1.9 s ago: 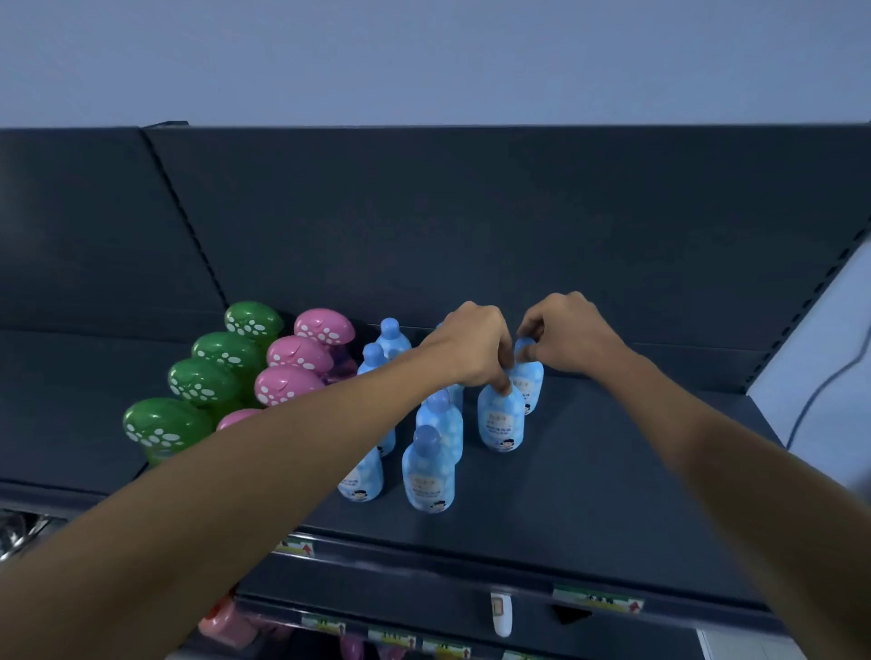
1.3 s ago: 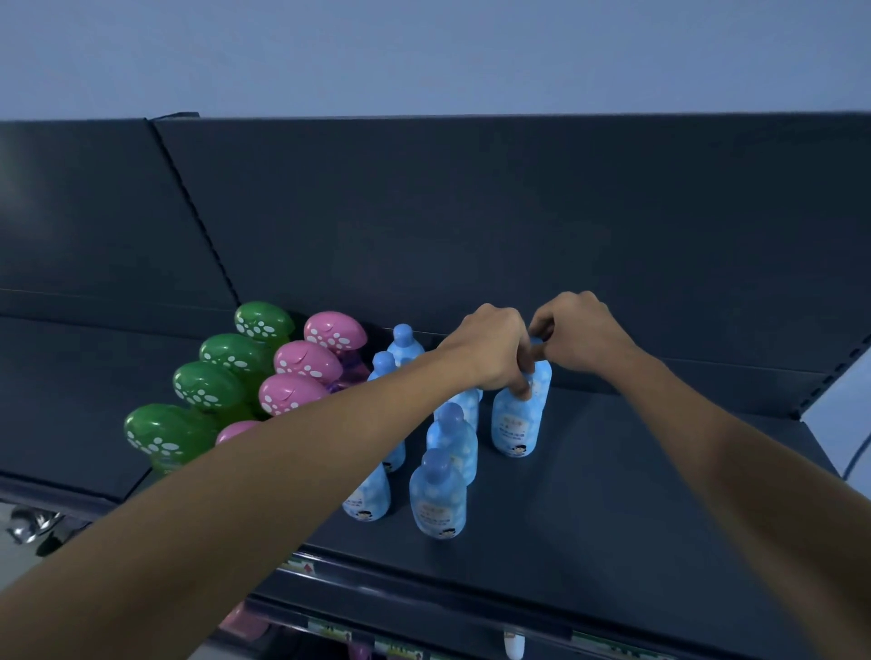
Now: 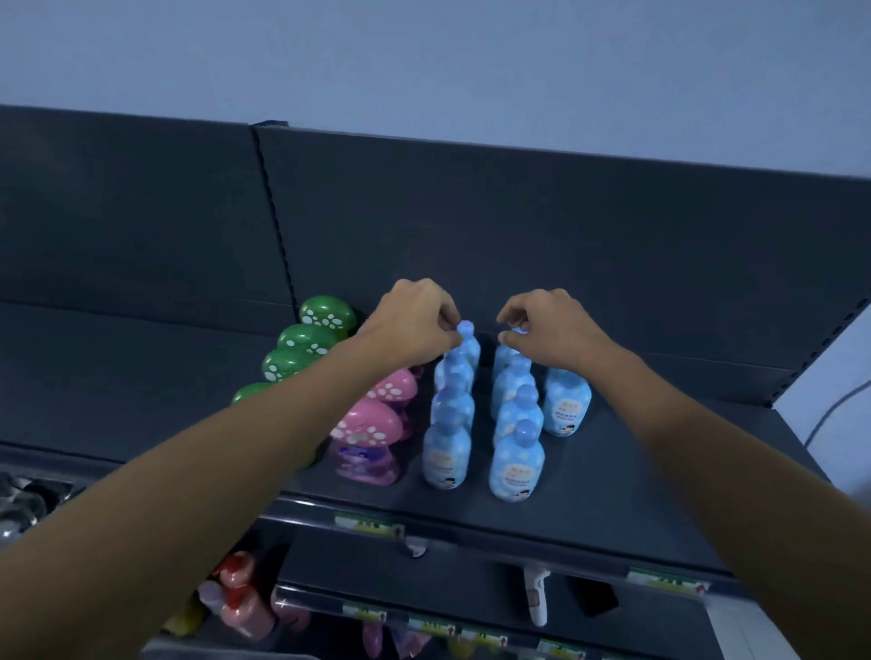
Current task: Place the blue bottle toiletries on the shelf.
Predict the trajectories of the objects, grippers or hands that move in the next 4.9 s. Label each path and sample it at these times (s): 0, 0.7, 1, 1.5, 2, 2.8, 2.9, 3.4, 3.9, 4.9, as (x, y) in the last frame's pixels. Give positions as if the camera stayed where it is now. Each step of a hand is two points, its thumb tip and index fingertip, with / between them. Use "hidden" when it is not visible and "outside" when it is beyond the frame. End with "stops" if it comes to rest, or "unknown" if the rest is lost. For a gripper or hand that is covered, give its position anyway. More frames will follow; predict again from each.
small blue bottle: hidden outside outside outside outside outside outside outside (142, 656) (439, 562)
small blue bottle: hidden outside outside outside outside outside outside outside outside (516, 555)
left hand: (455, 337)/(456, 330) (172, 516)/(182, 497) (131, 645)/(146, 634) outside outside outside outside outside (160, 640)/(180, 594) (455, 527)/(456, 489)
right hand: (504, 336)/(501, 324) (232, 529)/(245, 503) outside/(198, 634) outside outside outside outside outside (213, 646)/(230, 608) (533, 523)/(533, 512)

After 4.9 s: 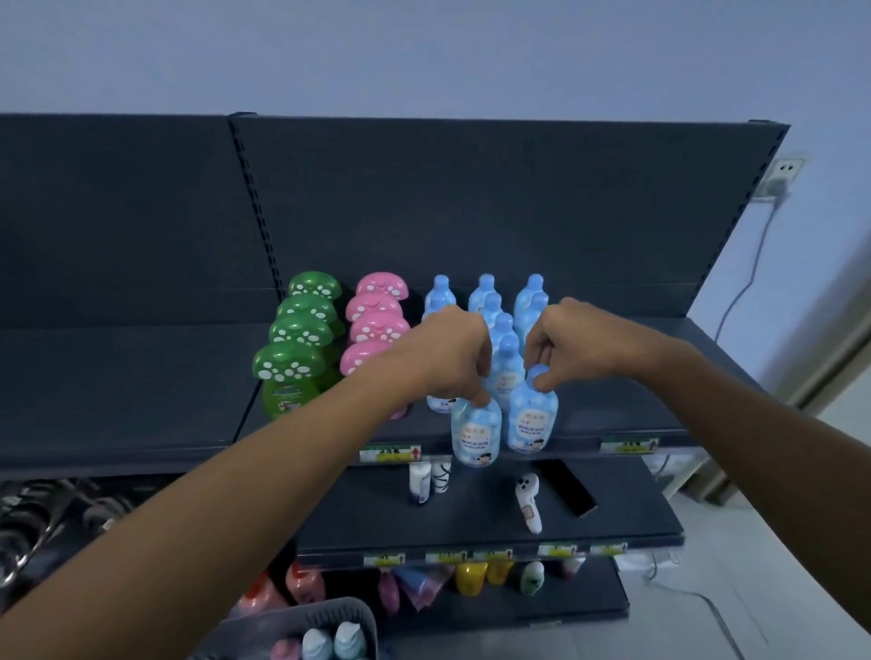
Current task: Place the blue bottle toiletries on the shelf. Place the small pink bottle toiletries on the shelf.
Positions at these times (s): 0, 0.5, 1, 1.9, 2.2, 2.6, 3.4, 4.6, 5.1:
small blue bottle: (476, 429) (556, 392) (564, 375) stops
small blue bottle: (531, 414) (573, 364) (567, 347) (564, 344) (564, 343) (552, 341) stops
left hand: (485, 398)/(479, 374) (564, 359)/(556, 342) (576, 348)/(568, 333) (580, 347)/(571, 333) (587, 346)/(567, 328) (492, 294)/(482, 299) (247, 462)/(245, 465) (277, 654)/(287, 638) (275, 651)/(279, 645)
right hand: (540, 384)/(539, 375) (580, 339)/(569, 332) (568, 330)/(570, 313) (564, 325)/(568, 311) (564, 323)/(566, 311) (546, 313)/(548, 304) (310, 462)/(314, 456) outside outside

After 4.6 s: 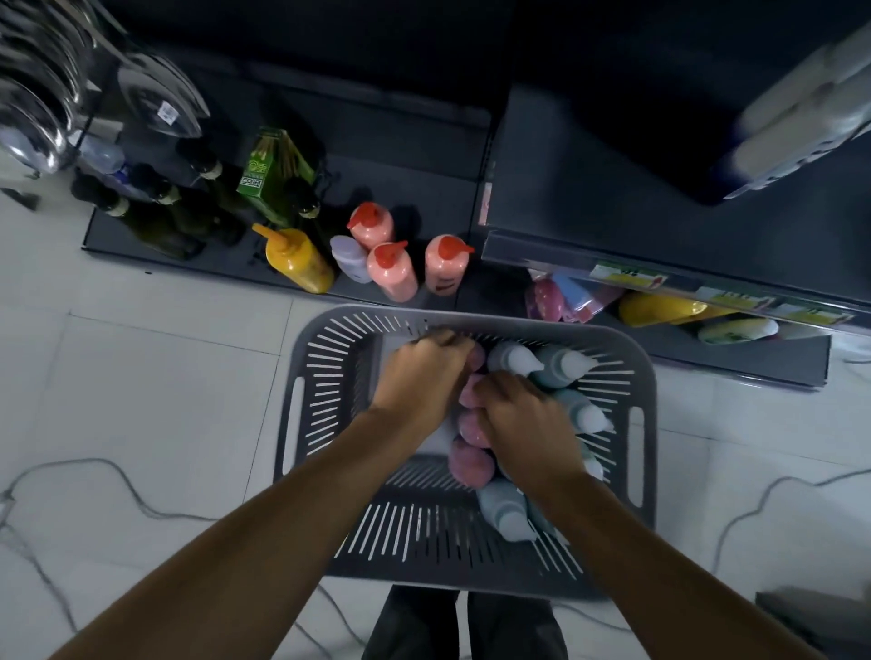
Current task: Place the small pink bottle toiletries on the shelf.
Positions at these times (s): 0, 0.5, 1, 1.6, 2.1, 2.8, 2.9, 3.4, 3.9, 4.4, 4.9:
small pink bottle: (472, 392) (469, 389) (498, 395) hidden hidden hidden hidden hidden hidden hidden hidden
left hand: (465, 366)/(475, 348) (460, 360)/(463, 353) (457, 338)/(452, 339) outside unknown
right hand: (491, 429)/(487, 408) (490, 428)/(488, 411) (513, 387)/(517, 378) outside unknown

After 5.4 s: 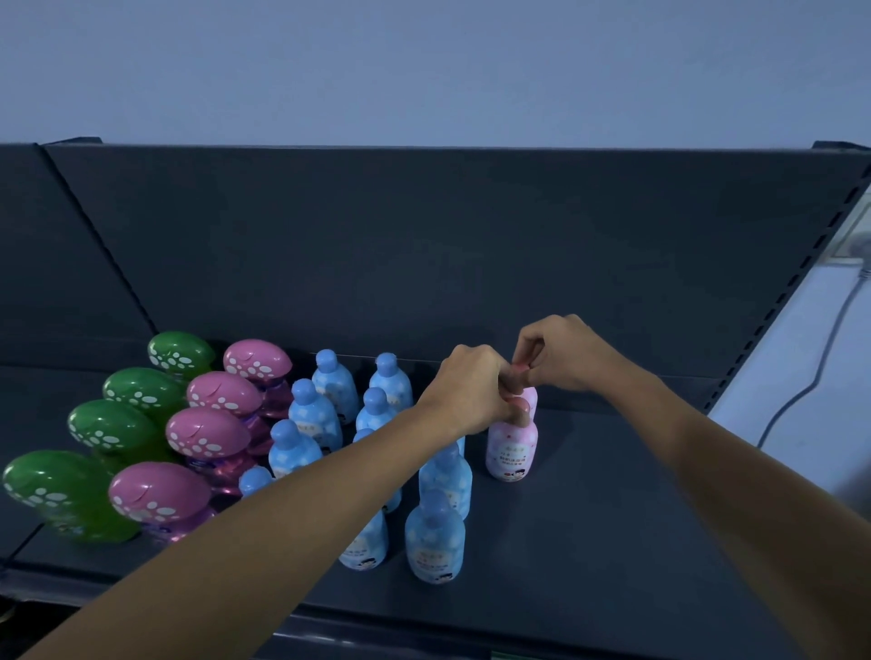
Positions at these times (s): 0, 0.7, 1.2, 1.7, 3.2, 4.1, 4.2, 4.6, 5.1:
small pink bottle: (510, 446) (510, 426) stops
small pink bottle: (525, 399) (510, 388) stops
left hand: (525, 416)/(518, 398) (367, 369)/(366, 373) (45, 514)/(53, 511) outside outside outside outside outside outside/(173, 659)
right hand: (519, 384)/(523, 373) (440, 370)/(445, 361) (127, 510)/(131, 496) outside outside outside outside outside outside

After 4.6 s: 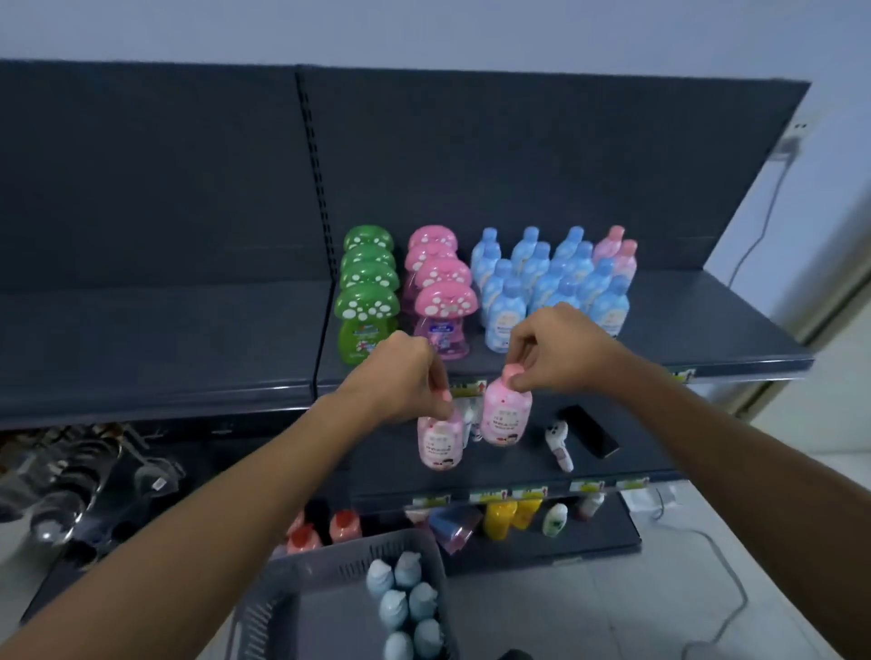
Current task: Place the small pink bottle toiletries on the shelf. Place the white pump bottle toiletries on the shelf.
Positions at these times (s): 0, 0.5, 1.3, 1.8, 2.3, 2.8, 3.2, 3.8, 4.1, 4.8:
small pink bottle: (440, 435) (595, 348) (697, 300) (681, 300) (673, 304) (666, 308) (661, 311) (651, 305) stops
small pink bottle: (505, 408) (646, 327) (700, 280) (673, 276) (667, 276) (664, 278) (659, 279) (644, 277) stops
left hand: (453, 409)/(442, 391) (596, 323)/(585, 309) (702, 277)/(690, 269) (692, 278)/(680, 270) (687, 279)/(676, 272) (684, 278)/(673, 272) (683, 281)/(672, 274) (666, 256)/(648, 254) (579, 223)/(569, 218) (381, 349)/(378, 346)
right hand: (511, 385)/(517, 370) (648, 307)/(653, 293) (695, 263)/(698, 254) (670, 264)/(674, 256) (663, 263)/(673, 256) (664, 264)/(672, 255) (664, 264)/(669, 254) (658, 236)/(660, 233) (618, 230)/(616, 226) (439, 342)/(438, 333)

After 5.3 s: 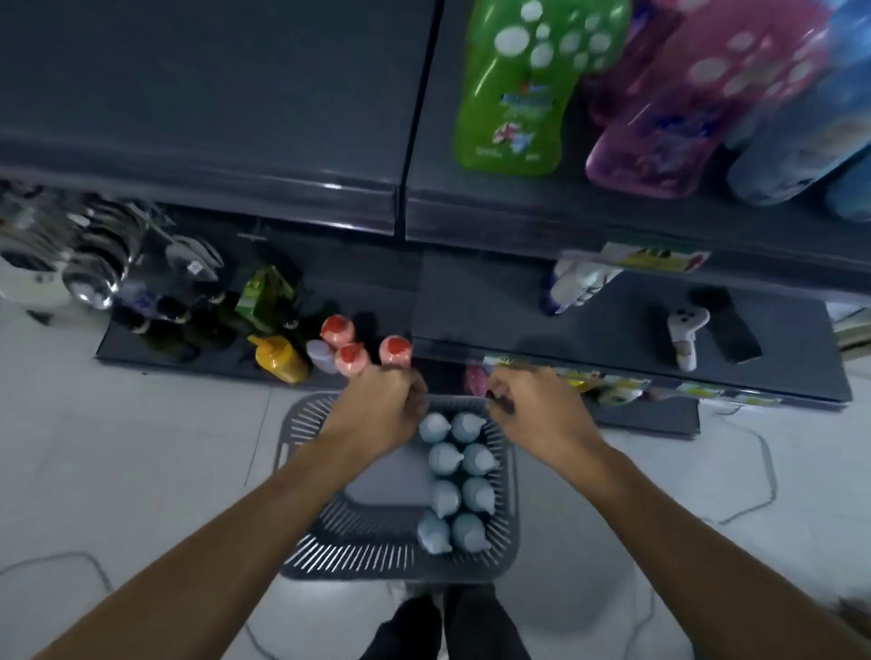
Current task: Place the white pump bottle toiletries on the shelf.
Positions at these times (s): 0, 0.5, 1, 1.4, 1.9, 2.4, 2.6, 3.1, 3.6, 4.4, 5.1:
pale bottle with white pump: (434, 427) (439, 424) (442, 426) (437, 429) (453, 419) (580, 401) (708, 414) outside outside outside outside
pale bottle with white pump: (467, 427) (457, 426) (458, 427) (459, 427) (514, 413) (730, 442) outside outside outside outside outside
left hand: (418, 400)/(420, 397) (435, 431)/(434, 418) (432, 431)/(432, 427) (426, 428)/(422, 421) (456, 390)/(453, 369) (631, 340)/(632, 292) (804, 339)/(805, 276) outside outside outside outside
right hand: (492, 401)/(489, 390) (477, 443)/(470, 428) (484, 451)/(473, 442) (475, 428)/(472, 417) (526, 393)/(516, 361) (800, 392)/(795, 347) outside outside outside outside outside

